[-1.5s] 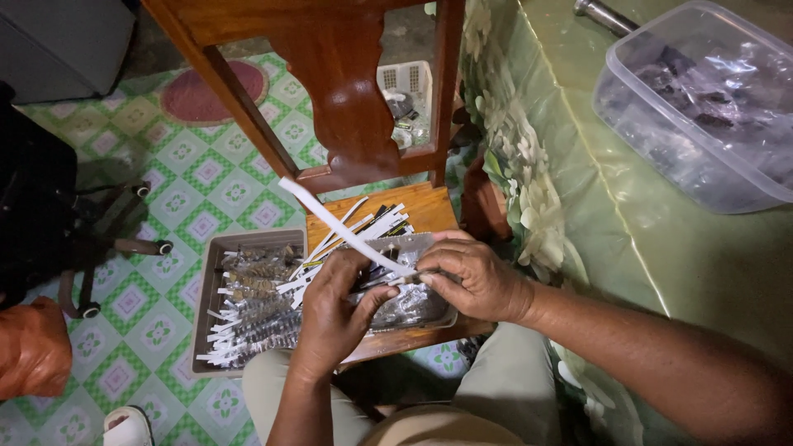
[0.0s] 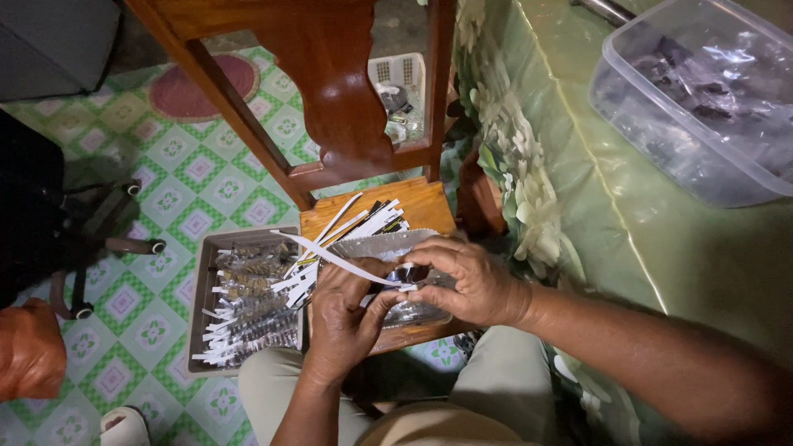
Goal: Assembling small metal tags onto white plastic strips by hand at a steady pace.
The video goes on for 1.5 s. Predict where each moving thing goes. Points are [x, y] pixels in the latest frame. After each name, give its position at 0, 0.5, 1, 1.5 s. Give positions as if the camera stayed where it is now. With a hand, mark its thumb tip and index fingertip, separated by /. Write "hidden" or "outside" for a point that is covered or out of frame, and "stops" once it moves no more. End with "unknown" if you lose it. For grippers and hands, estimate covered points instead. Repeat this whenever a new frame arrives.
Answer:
white plastic strip with tags: [347, 265] [345, 255] [384, 204] [412, 195]
small bagged metal tag: hidden [402, 274] [306, 243] hidden
left hand: [399, 292]/[397, 266] [401, 285]/[396, 268] [323, 257]/[307, 249] [343, 310]/[328, 315]
right hand: [414, 294]/[405, 260] [408, 287]/[397, 253] [423, 254]/[416, 227] [427, 230]/[423, 209]

